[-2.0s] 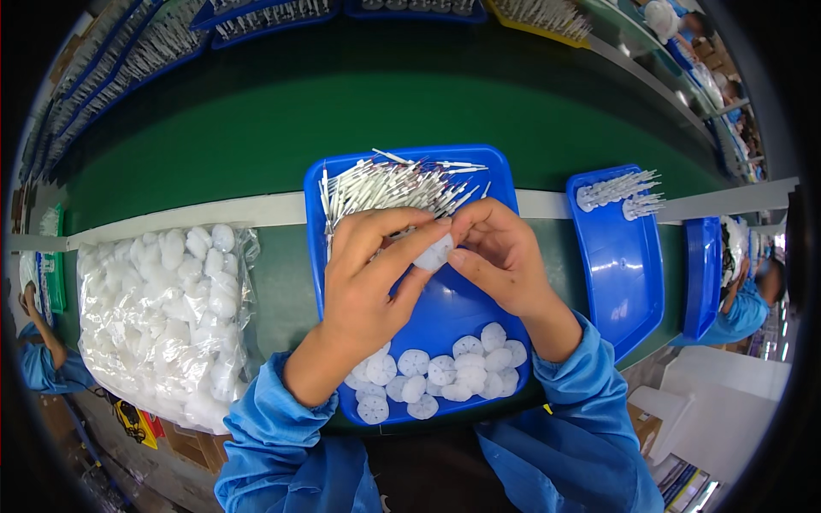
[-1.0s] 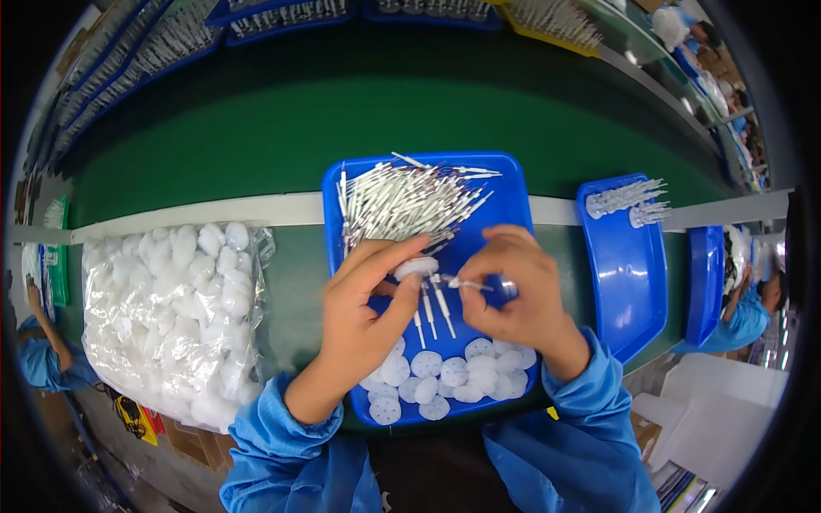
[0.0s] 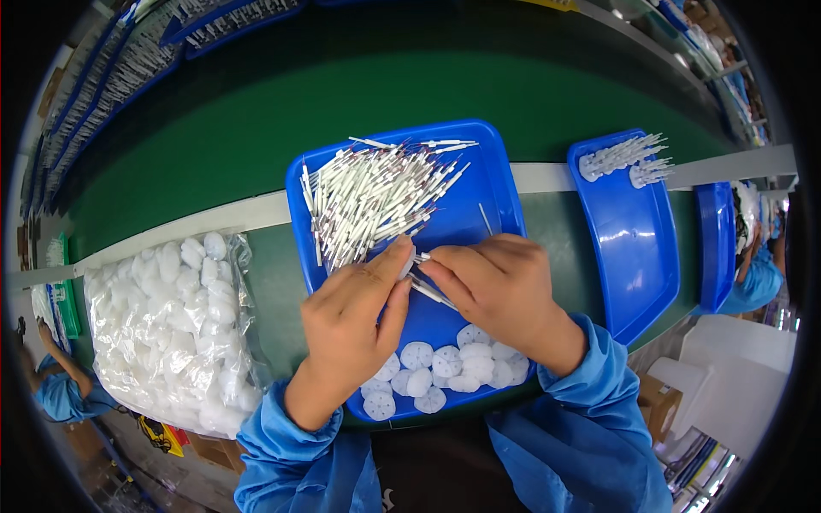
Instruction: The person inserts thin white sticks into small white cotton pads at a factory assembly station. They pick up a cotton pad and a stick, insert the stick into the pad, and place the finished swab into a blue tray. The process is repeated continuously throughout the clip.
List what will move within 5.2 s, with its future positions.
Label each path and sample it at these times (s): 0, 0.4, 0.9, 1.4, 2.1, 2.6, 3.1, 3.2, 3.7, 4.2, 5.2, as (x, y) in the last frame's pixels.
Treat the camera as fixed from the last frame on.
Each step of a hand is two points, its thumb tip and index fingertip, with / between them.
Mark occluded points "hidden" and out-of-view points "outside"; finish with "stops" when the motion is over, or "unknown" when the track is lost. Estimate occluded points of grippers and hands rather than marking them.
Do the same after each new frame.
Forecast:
white perforated plastic disc: (407, 264) (401, 271) (405, 284) (406, 283) (363, 276) (382, 260) (383, 258) (385, 258) (397, 262) (392, 275) (415, 288)
thin white stick: hidden hidden hidden hidden (440, 199) (442, 270) (425, 264) (426, 263) (421, 259) hidden hidden
left hand: (396, 280)/(407, 242) (404, 291)/(402, 250) (421, 300)/(414, 259) (424, 299)/(415, 255) (362, 277)/(393, 237) (380, 280)/(383, 233) (387, 279)/(393, 242) (389, 277)/(395, 240) (395, 284)/(399, 245) (415, 297)/(396, 245) (422, 303)/(423, 261)
right hand: (429, 272)/(441, 261) (428, 280)/(432, 263) (429, 286)/(428, 258) (439, 290)/(436, 265) (482, 199)/(473, 190) (438, 278)/(429, 262) (429, 278)/(427, 257) (427, 275)/(433, 261) (433, 274)/(439, 258) (449, 263)/(445, 230) (444, 295)/(443, 272)

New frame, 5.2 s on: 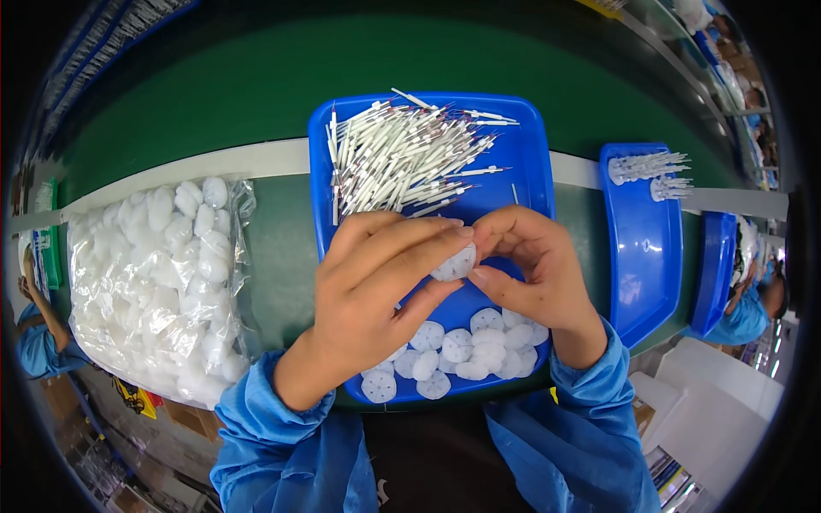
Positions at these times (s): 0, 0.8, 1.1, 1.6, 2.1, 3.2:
white perforated plastic disc: (453, 260) (454, 273) (461, 267) (465, 284) (646, 200) (654, 188)
left hand: (443, 280)/(456, 232) (445, 298)/(460, 237) (424, 287)/(458, 240) (424, 284)/(433, 274) (388, 287)/(404, 277) (392, 340)/(413, 312)
right hand: (469, 273)/(472, 248) (462, 283)/(466, 262) (480, 288)/(478, 271) (473, 289)/(475, 278) (642, 217)/(647, 216) (522, 206)/(522, 190)

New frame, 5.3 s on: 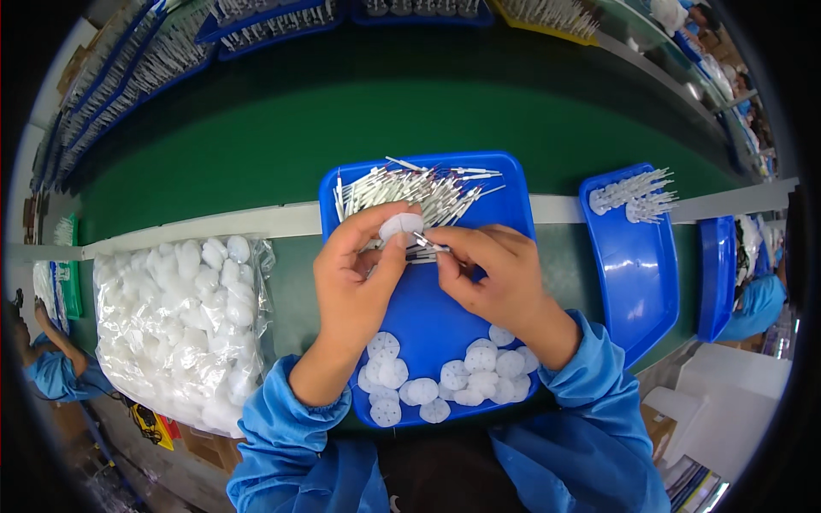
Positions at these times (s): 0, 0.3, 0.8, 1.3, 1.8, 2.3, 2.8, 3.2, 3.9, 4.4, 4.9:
white perforated plastic disc: (402, 228) (397, 222) (418, 240) (424, 243) (436, 257) (440, 259) (381, 225) (396, 225) (411, 236) (426, 248) (425, 248)
thin white stick: (434, 245) (434, 239) (441, 241) (444, 238) (437, 243) (429, 249) (421, 256) (423, 270) (442, 267) hidden hidden
thin white stick: hidden hidden hidden hidden hidden hidden hidden (482, 245) (442, 243) (443, 243) (455, 249)
left hand: (403, 238)/(402, 205) (400, 236)/(398, 202) (412, 254)/(424, 217) (432, 266)/(421, 220) (440, 275)/(444, 236) (435, 273)/(443, 239) (387, 238)/(392, 201) (400, 238)/(394, 196) (408, 249)/(412, 213) (417, 263)/(430, 227) (440, 266)/(426, 223)
right hand: (445, 255)/(434, 232) (447, 258)/(438, 232) (439, 251)/(449, 238) (441, 255)/(446, 237) (446, 266)/(449, 233) (450, 272)/(450, 235) (449, 273)/(453, 272) (478, 261)/(473, 245) (447, 260)/(448, 244) (441, 254)/(448, 245) (444, 250)/(447, 235)

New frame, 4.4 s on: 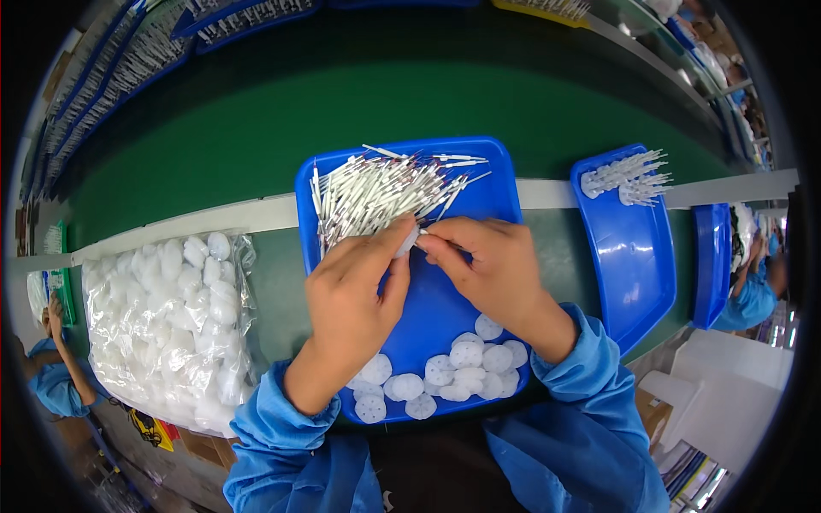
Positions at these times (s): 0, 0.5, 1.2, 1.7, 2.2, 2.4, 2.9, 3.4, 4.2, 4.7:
white perforated plastic disc: (407, 240) (404, 240) (419, 253) (370, 247) (398, 234) (391, 226) (385, 222) (397, 227) (406, 237) (406, 249)
thin white stick: hidden hidden hidden hidden (431, 244) (428, 239) (424, 236) (431, 231) (422, 227) hidden
left hand: (398, 255)/(409, 218) (421, 258)/(404, 214) (426, 273)/(427, 227) (376, 240)/(382, 211) (395, 246)/(397, 211) (390, 240)/(390, 206) (384, 234)/(385, 204) (394, 240)/(397, 208) (406, 261)/(402, 220) (420, 267)/(411, 223)
right hand: (423, 245)/(430, 236) (425, 242)/(428, 226) (434, 249)/(435, 232) (450, 240)/(443, 227) (434, 253)/(433, 236) (435, 251)/(430, 235) (437, 251)/(425, 231) (438, 242)/(435, 226) (428, 236)/(433, 228) (435, 252)/(429, 217)

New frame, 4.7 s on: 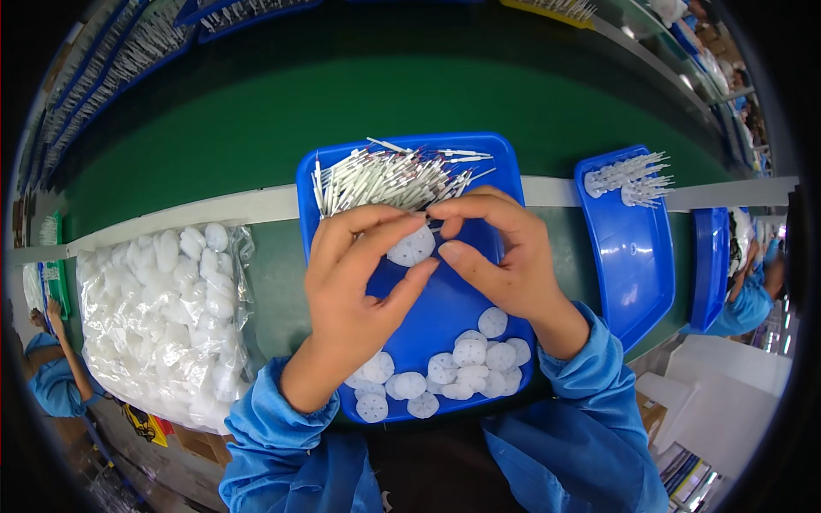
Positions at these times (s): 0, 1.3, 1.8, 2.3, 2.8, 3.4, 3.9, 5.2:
white perforated plastic disc: (410, 244) (385, 250) (404, 263) (395, 232) (406, 237) (410, 239) (423, 245) (437, 254)
thin white stick: hidden hidden (461, 244) (432, 243) (435, 243) (427, 232) hidden hidden
left hand: (423, 263)/(416, 217) (373, 260)/(386, 230) (396, 249)/(395, 221) (390, 240)/(398, 212) (405, 253)/(413, 220) (414, 261)/(410, 225) (423, 270)/(418, 228) (433, 274)/(437, 239)
right hand: (440, 247)/(435, 211) (452, 247)/(441, 230) (451, 256)/(459, 237) (442, 257)/(438, 242) (439, 253)/(443, 244) (432, 247)/(438, 236) (439, 252)/(437, 222) (450, 266)/(452, 234)

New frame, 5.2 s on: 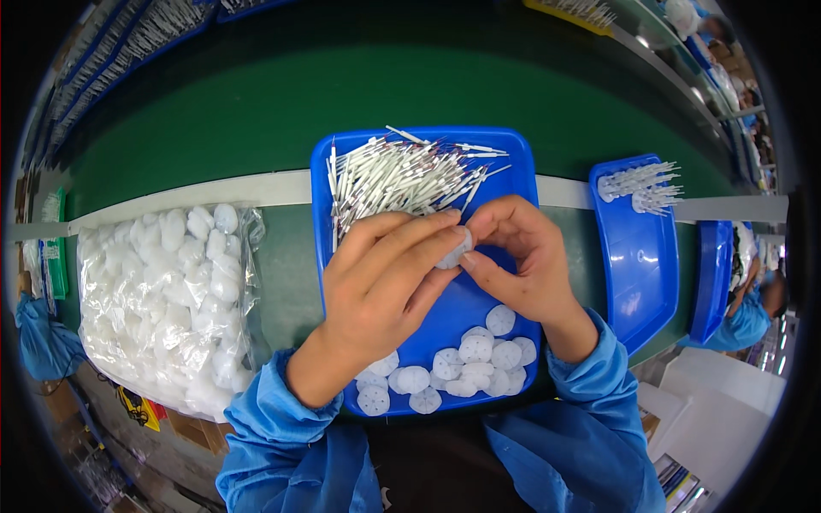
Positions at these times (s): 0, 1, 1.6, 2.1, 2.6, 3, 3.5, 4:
white perforated plastic disc: (452, 248) (417, 214) (413, 216) (412, 216) (416, 219) (422, 229) (417, 237) (432, 251)
thin white stick: hidden (486, 227) (447, 234) (447, 235) (444, 228) (441, 225) hidden hidden
left hand: (446, 268)/(454, 231) (403, 236)/(427, 184) (402, 234)/(409, 199) (405, 237)/(416, 201) (412, 238)/(424, 206) (416, 249)/(423, 216) (431, 263)/(418, 212) (435, 268)/(441, 222)
right hand: (463, 260)/(468, 228) (495, 221)/(504, 209) (456, 247)/(454, 226) (461, 246)/(456, 229) (446, 241)/(453, 228) (451, 242)/(454, 228) (467, 235)/(465, 204) (440, 262)/(445, 227)

